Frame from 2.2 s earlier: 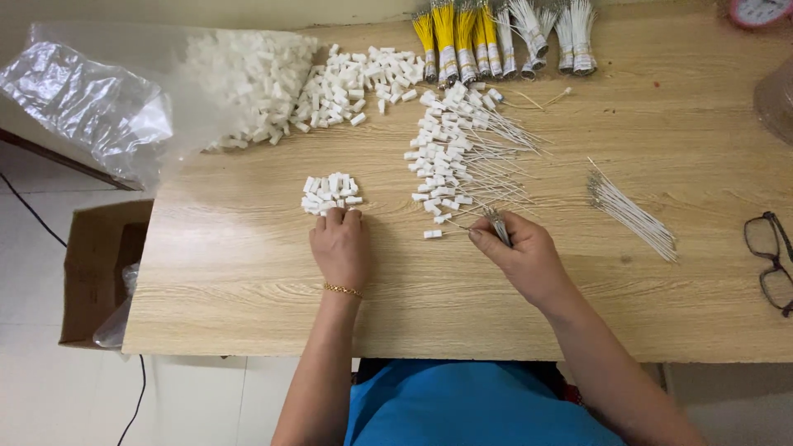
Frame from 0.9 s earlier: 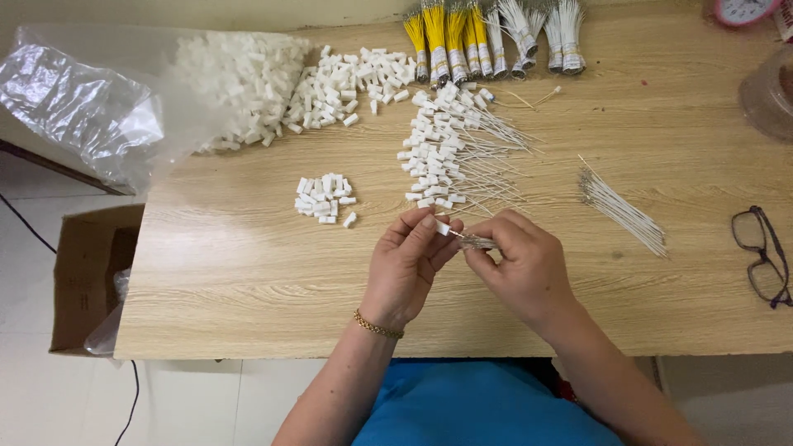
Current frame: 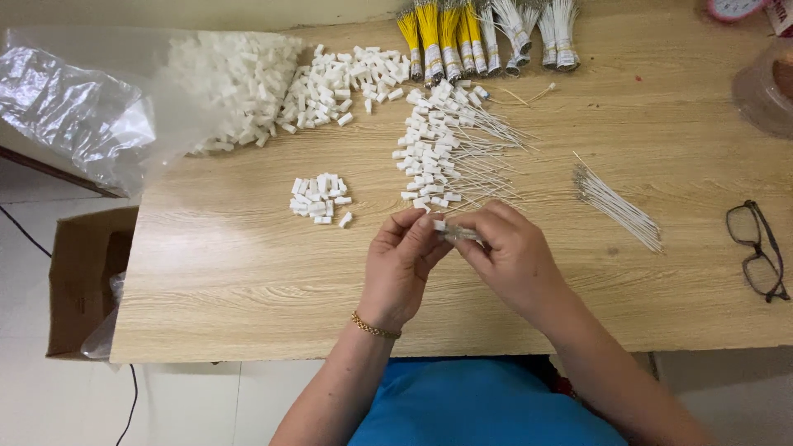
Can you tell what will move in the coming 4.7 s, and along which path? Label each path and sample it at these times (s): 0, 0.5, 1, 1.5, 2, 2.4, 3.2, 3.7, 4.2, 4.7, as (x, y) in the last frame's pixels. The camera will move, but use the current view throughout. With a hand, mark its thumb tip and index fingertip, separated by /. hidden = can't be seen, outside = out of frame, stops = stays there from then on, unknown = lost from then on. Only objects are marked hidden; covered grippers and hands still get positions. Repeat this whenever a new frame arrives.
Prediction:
bunch of white wires with metal tips: (466, 234) (460, 239) (456, 215) (490, 192) (478, 221) (484, 215) (486, 221) (480, 223) (470, 222) (461, 204)
small white plastic connector: (346, 219) (346, 219) hidden hidden hidden (447, 235) (436, 216) (440, 219) (445, 223) hidden
left hand: (426, 220)/(423, 214) (426, 222)/(423, 222) (386, 218)/(372, 198) (390, 223)/(394, 208) (447, 216)/(450, 210) (445, 219)/(450, 214) (422, 208)/(430, 203) (425, 212)/(430, 207) (435, 215)/(436, 211) (359, 202)/(356, 186)
right hand: (457, 236)/(456, 227) (455, 245)/(454, 233) (457, 225)/(457, 222) (481, 197)/(478, 191) (462, 224)/(463, 223) (459, 218)/(462, 219) (464, 224)/(470, 226) (458, 228)/(462, 228) (464, 229)/(463, 230) (460, 216)/(462, 224)

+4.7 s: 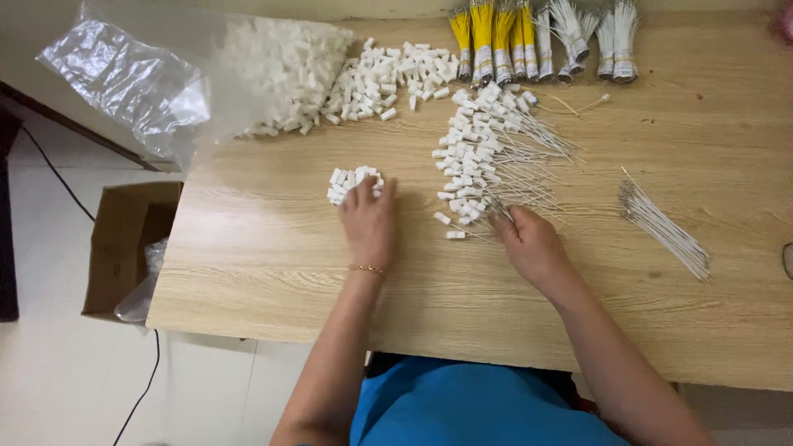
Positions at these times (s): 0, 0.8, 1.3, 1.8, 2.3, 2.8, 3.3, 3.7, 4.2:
bunch of white wires with metal tips: (501, 211) (523, 224) (530, 228) (533, 231) (522, 229) (518, 229) (520, 209) (540, 208) (534, 221)
small white plastic connector: hidden (448, 222) (477, 226) (477, 227) (478, 229) (485, 232) hidden hidden hidden
small white plastic connector: hidden (391, 180) (391, 180) (391, 180) (391, 180) (391, 180) (422, 192) (450, 203) (491, 219)
left hand: (396, 199)/(395, 182) (443, 221)/(446, 207) (468, 221)/(474, 211) (472, 225)/(469, 208) (474, 227)/(469, 211) (480, 230)/(474, 220) (403, 190)/(390, 172) (425, 191)/(424, 182) (477, 214)/(484, 206)
right hand: (499, 223)/(500, 231) (497, 236)/(499, 229) (502, 227)/(501, 228) (504, 238)/(507, 235) (503, 238)/(503, 243) (502, 235)/(501, 242) (512, 211)/(512, 225) (526, 212)/(525, 198) (509, 221)/(509, 221)

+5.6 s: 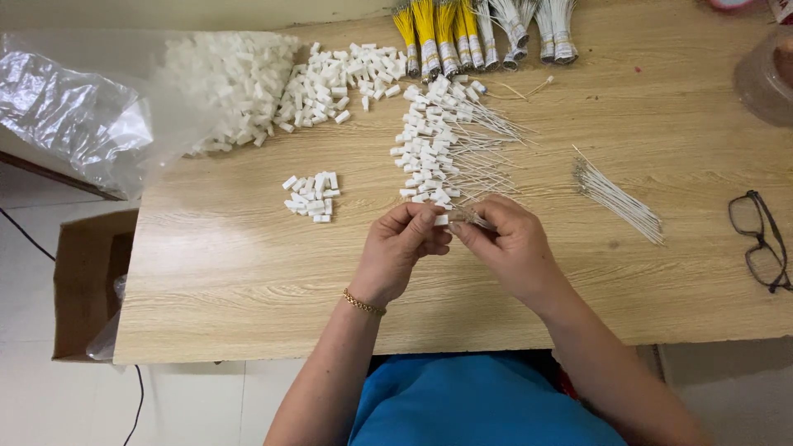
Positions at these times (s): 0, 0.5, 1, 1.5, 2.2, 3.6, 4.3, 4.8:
bunch of white wires with metal tips: (476, 218) (471, 220) (462, 204) (501, 186) (484, 211) (460, 224) (452, 220) (463, 195)
left hand: (430, 211)/(441, 212) (438, 214)/(441, 218) (351, 195)/(330, 171) (340, 188)/(337, 184) (355, 208)/(353, 196) (430, 216)/(431, 206) (431, 221)/(429, 213) (356, 195)/(349, 191)
right hand: (457, 221)/(459, 221) (462, 224)/(465, 227) (457, 207)/(453, 210) (493, 189)/(486, 198) (464, 218)/(465, 218) (449, 226)/(450, 225) (449, 225)/(452, 226) (456, 198)/(451, 196)

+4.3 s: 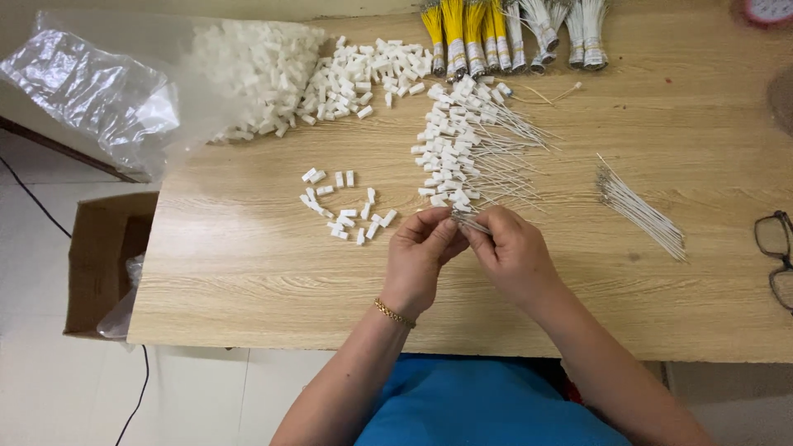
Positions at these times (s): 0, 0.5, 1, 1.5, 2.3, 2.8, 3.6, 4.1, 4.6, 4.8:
bunch of white wires with metal tips: (473, 223) (485, 198) (495, 205) (490, 218) (501, 220) (505, 222) (489, 212) (486, 201) (499, 194) (495, 202)
small white plastic connector: (370, 195) hidden hidden hidden (445, 203) (455, 208) (460, 211) hidden hidden hidden
left hand: (451, 222)/(450, 214) (374, 192)/(367, 187) (456, 205)/(458, 192) (462, 209)/(462, 206) (437, 201)/(442, 187) (441, 206)/(447, 193) (453, 209)/(451, 199) (392, 178)/(380, 163) (399, 216)/(396, 212) (419, 206)/(417, 195)
right hand: (470, 228)/(473, 229) (479, 201)/(473, 198) (485, 206)/(483, 212) (481, 218)/(476, 224) (474, 223)/(474, 224) (479, 220)/(479, 227) (479, 217)/(480, 222) (479, 199)/(480, 219) (498, 203)/(490, 193) (492, 210)/(487, 209)

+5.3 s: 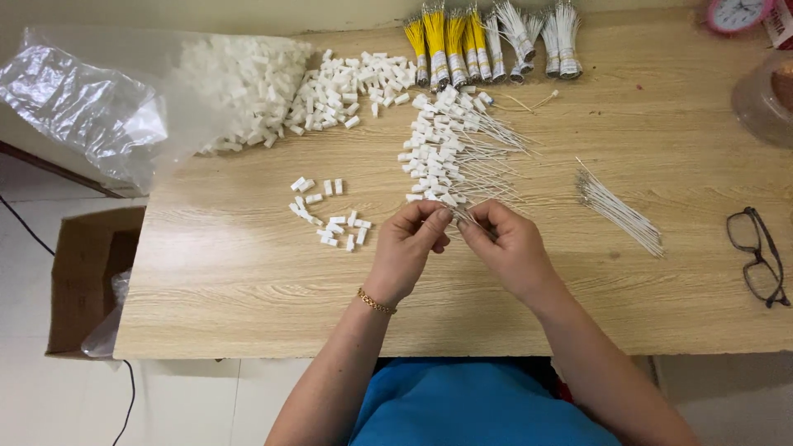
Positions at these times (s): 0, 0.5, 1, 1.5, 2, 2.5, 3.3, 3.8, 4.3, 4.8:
bunch of white wires with metal tips: (473, 221) (482, 215) (489, 221) (471, 226) (474, 222) (463, 213) (482, 213) (477, 225) (488, 215) (491, 218)
small white plastic connector: (361, 235) (361, 235) (361, 235) (361, 235) (361, 235) hidden hidden hidden hidden (446, 206)
left hand: (444, 214)/(446, 213) (447, 214)/(451, 217) (428, 207)/(431, 195) (434, 208)/(435, 196) (436, 210)/(437, 203) (411, 216)/(401, 200) (421, 225)/(411, 211) (446, 215)/(448, 210) (447, 213)/(452, 215) (443, 214)/(447, 199)

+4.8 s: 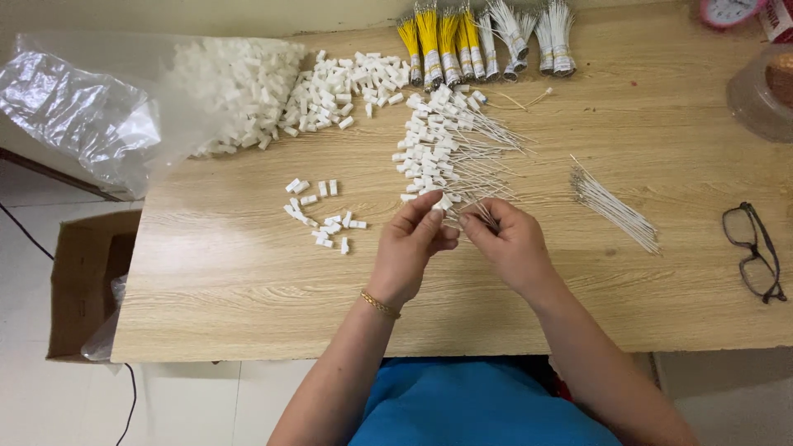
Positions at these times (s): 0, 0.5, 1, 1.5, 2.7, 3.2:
bunch of white wires with metal tips: (484, 217) (476, 226) (472, 228) (459, 223) stops
left hand: (436, 213)/(441, 198) (424, 206)/(430, 198) (433, 208)/(434, 202) (433, 207)/(431, 203) (442, 213)/(446, 207) (444, 218)/(446, 218)

